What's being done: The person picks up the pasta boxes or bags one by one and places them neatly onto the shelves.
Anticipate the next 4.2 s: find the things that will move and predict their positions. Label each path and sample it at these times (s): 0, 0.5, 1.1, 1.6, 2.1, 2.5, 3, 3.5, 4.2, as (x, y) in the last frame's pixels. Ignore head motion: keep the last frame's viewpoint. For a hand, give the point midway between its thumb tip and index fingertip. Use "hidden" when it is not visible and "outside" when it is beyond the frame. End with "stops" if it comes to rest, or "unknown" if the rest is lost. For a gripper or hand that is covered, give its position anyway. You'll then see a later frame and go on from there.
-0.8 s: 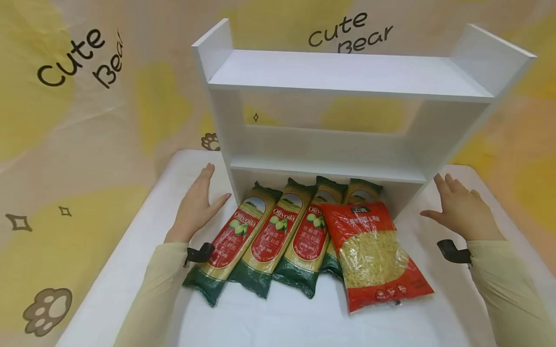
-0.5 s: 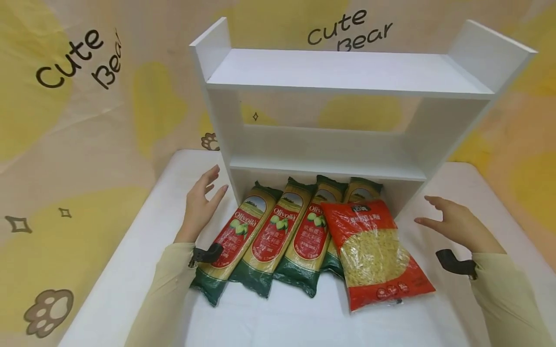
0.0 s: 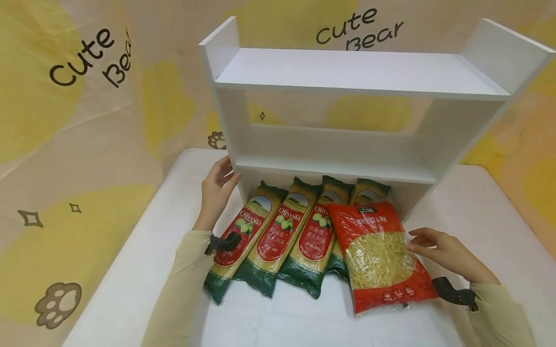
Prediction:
red bag of fusilli pasta: (379, 255) (379, 256) (378, 255) (378, 255) (379, 256) (379, 255) (380, 253) (382, 253) (388, 246)
right hand: (405, 244) (398, 246) (393, 240) (390, 238) (386, 242) (385, 243) (386, 240) (386, 237) (399, 228)

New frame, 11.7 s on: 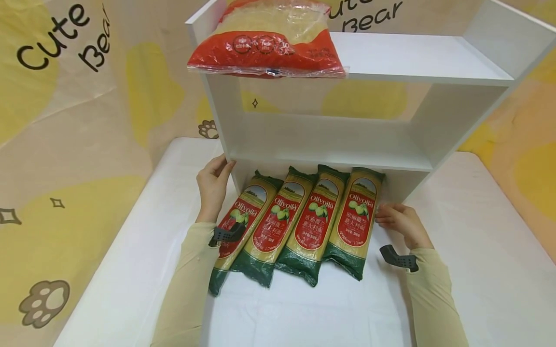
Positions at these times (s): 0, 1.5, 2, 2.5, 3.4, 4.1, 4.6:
green and gold Olivoila spaghetti pack: (354, 221) (353, 219) (353, 218) (353, 219) (355, 230) (364, 247) (376, 258)
right hand: (378, 206) (357, 212) (352, 212) (351, 213) (355, 221) (366, 236) (379, 249)

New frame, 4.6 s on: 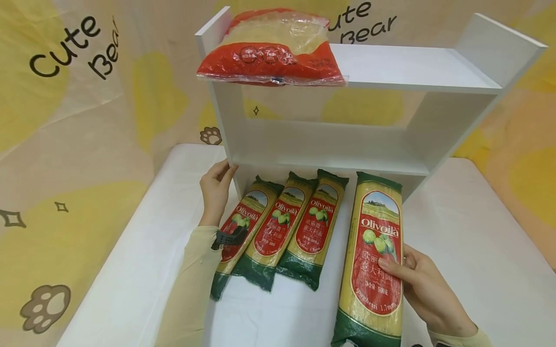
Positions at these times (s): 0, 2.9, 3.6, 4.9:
green and gold Olivoila spaghetti pack: (376, 258) (413, 98) hidden (384, 66)
right hand: (378, 250) (422, 82) unknown

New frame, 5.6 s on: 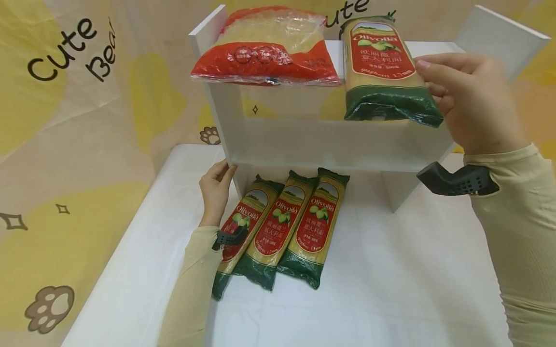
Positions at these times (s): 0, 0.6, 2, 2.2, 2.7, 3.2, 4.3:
right hand: (411, 65) (419, 91) (374, 191) (370, 202) (358, 217) (350, 225) (337, 231)

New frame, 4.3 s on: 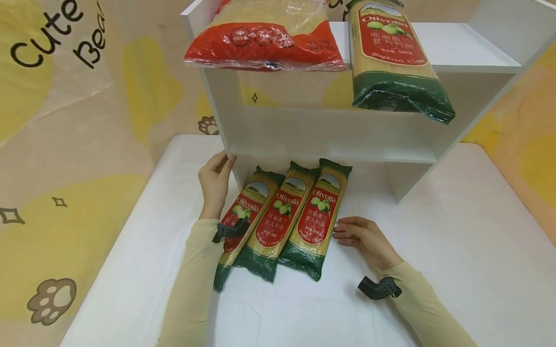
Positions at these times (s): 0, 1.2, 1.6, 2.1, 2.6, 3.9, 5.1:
green and gold Olivoila spaghetti pack: (316, 217) (316, 217) (315, 216) (315, 216) (315, 216) (318, 221) (339, 251)
right hand: (338, 224) (325, 221) (322, 220) (321, 219) (321, 216) (316, 224) (341, 247)

